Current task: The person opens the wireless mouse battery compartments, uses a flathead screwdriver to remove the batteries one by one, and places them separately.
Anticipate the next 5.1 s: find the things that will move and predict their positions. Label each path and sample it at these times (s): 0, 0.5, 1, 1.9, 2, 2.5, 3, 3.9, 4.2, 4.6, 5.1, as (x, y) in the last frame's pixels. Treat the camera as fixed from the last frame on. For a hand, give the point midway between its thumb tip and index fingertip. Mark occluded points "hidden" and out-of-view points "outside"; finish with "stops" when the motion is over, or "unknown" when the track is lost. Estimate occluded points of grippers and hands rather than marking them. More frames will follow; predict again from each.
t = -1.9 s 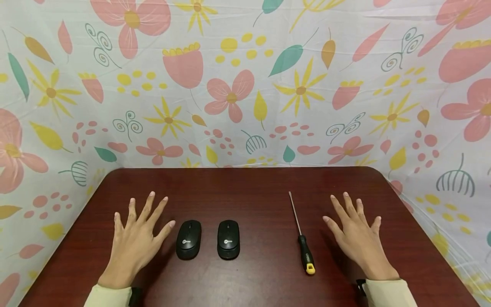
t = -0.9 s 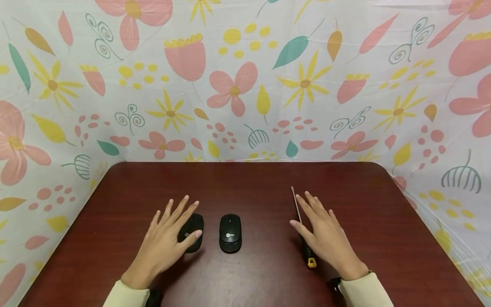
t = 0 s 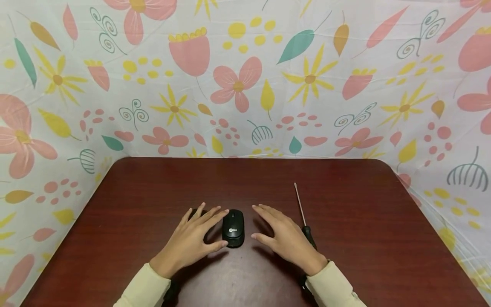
black wireless mouse: (233, 229) (233, 229) (233, 230) (234, 230) (234, 230) (233, 229) (236, 227) (244, 223) stops
right hand: (261, 221) (248, 226) (246, 227) (245, 230) (245, 230) (245, 229) (247, 230) (257, 219) stops

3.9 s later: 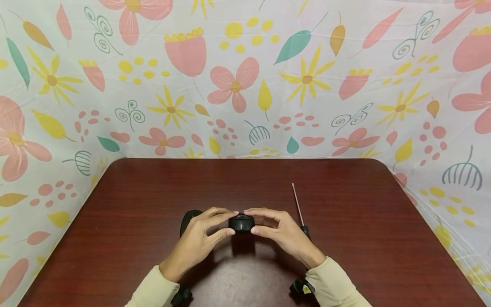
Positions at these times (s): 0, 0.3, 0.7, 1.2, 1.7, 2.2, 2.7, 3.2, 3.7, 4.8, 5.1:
black wireless mouse: (242, 223) (243, 221) (243, 222) (244, 224) (244, 225) (243, 225) (243, 226) (246, 227) (245, 228) (247, 232) (248, 235)
left hand: (245, 223) (247, 219) (248, 214) (247, 210) (247, 212) (246, 212) (246, 213) (249, 216) (248, 217) (251, 222) (253, 224)
right hand: (255, 220) (256, 218) (255, 221) (255, 221) (256, 218) (256, 215) (254, 215) (257, 214) (256, 215) (257, 211) (258, 211)

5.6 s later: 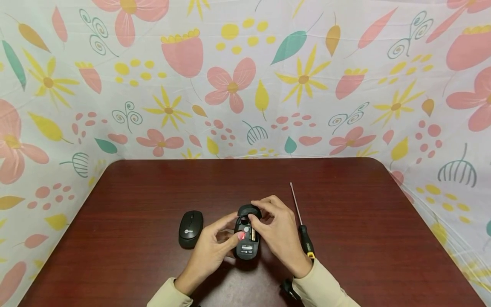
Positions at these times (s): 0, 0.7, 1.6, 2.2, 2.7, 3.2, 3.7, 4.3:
black wireless mouse: (246, 235) (240, 235) (239, 237) (238, 236) (239, 235) (239, 235) (233, 236) (234, 235)
black curved battery cover: (250, 209) (257, 202) (253, 206) (249, 205) stops
green and gold battery: (253, 233) (246, 229) (245, 231) (244, 231) (245, 229) (245, 230) (240, 235) (240, 235)
left hand: (252, 224) (245, 222) stops
right hand: (258, 209) (266, 202) (261, 205) (257, 204) (255, 204) (258, 198) (290, 208) (310, 225)

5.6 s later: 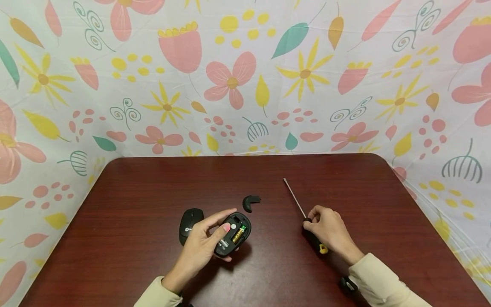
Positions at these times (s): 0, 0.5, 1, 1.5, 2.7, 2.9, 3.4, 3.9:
black wireless mouse: (232, 234) (233, 232) (231, 230) (226, 224) stops
flathead screwdriver with black and yellow handle: (308, 223) (313, 222) (317, 228) (312, 243) (301, 247) (301, 250) (303, 249) (310, 241)
green and gold battery: (239, 234) (239, 233) (237, 230) (233, 225) stops
right hand: (315, 223) (319, 224) (319, 228) (317, 243) (307, 253) (305, 254) (306, 254) (316, 247)

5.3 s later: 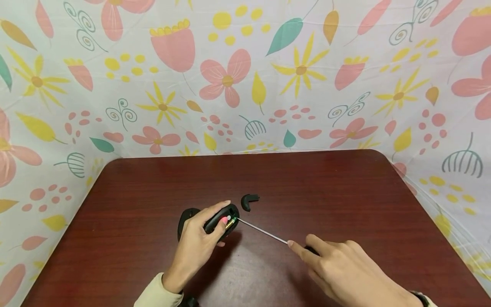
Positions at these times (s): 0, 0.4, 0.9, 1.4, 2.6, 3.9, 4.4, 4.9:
flathead screwdriver with black and yellow handle: (300, 248) (303, 244) (309, 235) (310, 237) (320, 231) (331, 230) stops
left hand: (237, 211) (237, 212) (238, 211) (237, 211) (227, 205) (225, 208) stops
right hand: (302, 251) (309, 250) (319, 241) (320, 242) (324, 233) (334, 225) stops

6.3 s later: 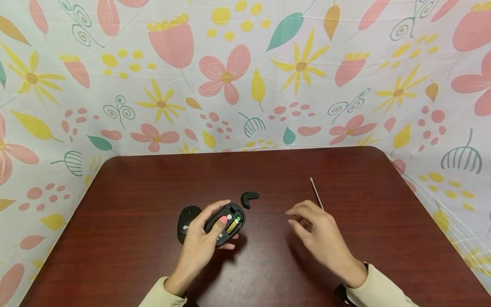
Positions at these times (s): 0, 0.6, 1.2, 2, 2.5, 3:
black wireless mouse: (226, 224) (235, 228) stops
green and gold battery: (234, 225) (244, 229) stops
left hand: (238, 210) (248, 213) (250, 214) stops
right hand: (296, 218) (261, 224) (259, 228) stops

